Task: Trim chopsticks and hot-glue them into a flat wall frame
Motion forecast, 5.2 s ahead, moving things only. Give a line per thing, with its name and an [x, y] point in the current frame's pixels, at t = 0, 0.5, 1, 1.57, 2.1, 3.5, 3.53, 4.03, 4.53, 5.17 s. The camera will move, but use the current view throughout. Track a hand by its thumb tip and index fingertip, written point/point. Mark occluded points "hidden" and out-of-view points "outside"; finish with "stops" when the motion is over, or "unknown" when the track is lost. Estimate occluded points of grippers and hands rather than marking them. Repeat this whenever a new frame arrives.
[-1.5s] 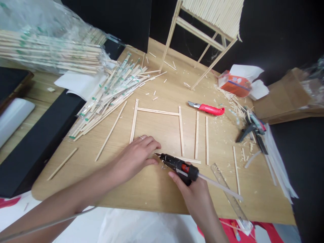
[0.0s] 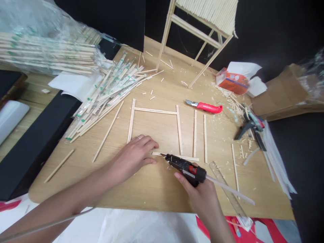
black hot glue gun: [188, 169] [188, 170] [239, 173] [241, 165] [239, 167] [223, 187] stops
left hand: [157, 159]/[157, 150] [157, 159]/[157, 150] [159, 157]/[159, 149] [164, 157]/[165, 152] [167, 155]/[167, 154] stops
right hand: [179, 172]/[181, 168] [180, 173]/[182, 169] [224, 169]/[225, 173] [232, 165]/[232, 165] [231, 177]/[237, 176] [218, 191]/[213, 185] [218, 191]/[213, 184] [218, 190]/[213, 183] stops

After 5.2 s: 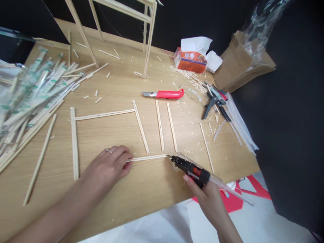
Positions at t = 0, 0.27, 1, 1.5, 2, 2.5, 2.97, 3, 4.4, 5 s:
black hot glue gun: [192, 171] [193, 171] [136, 179] [134, 176] [133, 176] [133, 176] [131, 175] [131, 175] [224, 154] [205, 135]
long double chopstick strip: [143, 158] [144, 158] [137, 161] [136, 161] [135, 161] [136, 162] [136, 161] [135, 161] [137, 161] [143, 159]
left hand: [130, 160]/[131, 159] [131, 161]/[132, 159] [106, 168]/[113, 153] [106, 167]/[112, 154] [106, 167]/[112, 154] [106, 167]/[112, 155] [106, 168]/[112, 156] [106, 168]/[112, 156] [109, 168]/[112, 154] [124, 161]/[125, 159]
right hand: [187, 176]/[185, 168] [188, 176]/[186, 168] [135, 186]/[140, 184] [132, 183]/[137, 177] [130, 183]/[136, 178] [130, 183]/[136, 177] [129, 183]/[135, 176] [129, 183]/[135, 176] [204, 156]/[203, 151] [201, 138]/[201, 136]

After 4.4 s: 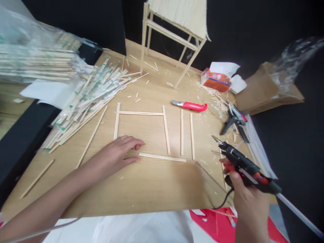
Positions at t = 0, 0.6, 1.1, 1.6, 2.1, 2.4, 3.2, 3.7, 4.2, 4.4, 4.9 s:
black hot glue gun: [247, 170] [227, 149] [231, 143] [231, 145] stops
long double chopstick strip: [163, 157] [168, 157] [165, 161] [166, 160] [175, 147] [189, 145] [187, 147] [176, 140] [186, 140] [196, 136] [205, 126]
left hand: [140, 158]/[143, 147] [151, 155]/[151, 154] [145, 153]/[148, 154] [145, 152]/[148, 155] [154, 150]/[155, 150] [176, 153]/[171, 152] [184, 159]/[175, 160] [155, 155]/[155, 155] unknown
right hand: [226, 167]/[224, 164] [219, 152]/[218, 150] [223, 145]/[222, 144] [223, 158]/[234, 156] [216, 166]/[213, 160] [198, 162]/[192, 161] [200, 157]/[191, 154] [187, 151]/[179, 147] [199, 146]/[189, 140] [207, 138]/[201, 133] [207, 129]/[206, 126]

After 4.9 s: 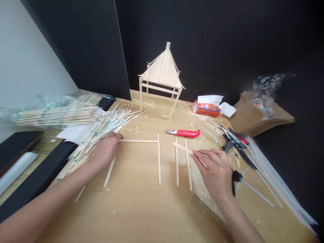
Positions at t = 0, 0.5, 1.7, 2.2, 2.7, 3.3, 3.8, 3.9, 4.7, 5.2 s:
long double chopstick strip: [192, 153] [196, 145] [186, 147] [188, 144] [234, 141] [258, 153] [258, 156] [257, 155] [273, 160] [229, 152]
short double chopstick strip: [177, 161] [179, 160] [171, 158] [169, 157] [175, 154] stops
short double chopstick strip: [188, 165] [188, 165] [188, 165] [188, 165] [193, 164] [204, 167] [200, 159] [200, 159] [213, 156] [200, 159]
left hand: [120, 141]/[122, 139] [173, 157]/[175, 156] [171, 165]/[173, 162] [168, 164]/[173, 159] [190, 166]/[191, 169] [201, 168]/[201, 170] [198, 154]/[195, 155] [199, 154]/[196, 154] [231, 226]/[232, 228] [202, 174]/[197, 155]
right hand: [194, 156]/[194, 153] [198, 149]/[197, 147] [189, 148]/[186, 150] [191, 146]/[188, 146] [241, 146]/[236, 140] [266, 161]/[263, 154] [266, 164]/[265, 156] [265, 164]/[264, 156] [282, 173]/[282, 163] [240, 161]/[234, 154]

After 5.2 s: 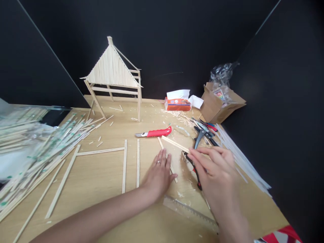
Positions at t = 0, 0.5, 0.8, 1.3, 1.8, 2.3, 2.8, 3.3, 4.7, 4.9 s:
long double chopstick strip: [185, 149] [158, 148] [154, 147] stops
short double chopstick strip: [138, 163] [138, 163] [133, 145] [132, 145] [132, 146] [132, 146] [132, 146] [132, 145] [136, 176] [136, 176]
short double chopstick strip: [168, 159] [179, 179] [179, 179] [179, 179] [179, 179] [179, 179] [179, 179] [179, 179] [172, 147] [173, 146]
left hand: [175, 173]/[169, 154] [155, 171]/[160, 160] [140, 167]/[144, 155] [138, 169]/[143, 156] [134, 172]/[143, 156] [134, 170]/[142, 155] [134, 170]/[142, 155] [136, 167]/[143, 154] [144, 149]/[152, 146] [144, 149]/[152, 146]
right hand: [195, 156]/[190, 150] [163, 149]/[161, 153] [159, 147]/[156, 150] [158, 146]/[155, 148] [157, 147]/[154, 148] [156, 147]/[154, 149] [157, 147]/[155, 149] [156, 149]/[155, 150] [179, 159]/[174, 156] [180, 159]/[175, 157]

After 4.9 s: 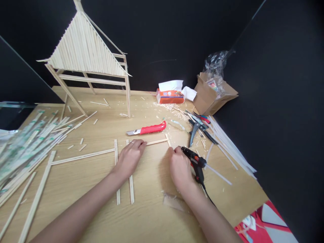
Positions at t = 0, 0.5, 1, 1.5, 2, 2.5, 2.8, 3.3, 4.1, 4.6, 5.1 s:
long double chopstick strip: [149, 143] [149, 143] [149, 143] [149, 143] [149, 143] [149, 144] [148, 145] [128, 149] [129, 148] stops
short double chopstick strip: [169, 143] [169, 142] [169, 142] [172, 142] [172, 139] [167, 139] [161, 138] [140, 151] stops
left hand: [138, 149]/[146, 145] [139, 149]/[147, 145] [139, 150]/[146, 146] [139, 150]/[146, 145] [139, 150]/[146, 145] [139, 153]/[145, 146] [141, 156]/[146, 147] unknown
right hand: [177, 155]/[172, 154] [176, 154]/[172, 153] [177, 154]/[172, 153] [177, 154]/[173, 152] [176, 151]/[171, 148] [173, 149]/[168, 145] [171, 148]/[167, 146] [136, 148]/[127, 150] [131, 155]/[131, 157] [131, 155]/[130, 157] [138, 149]/[131, 143]

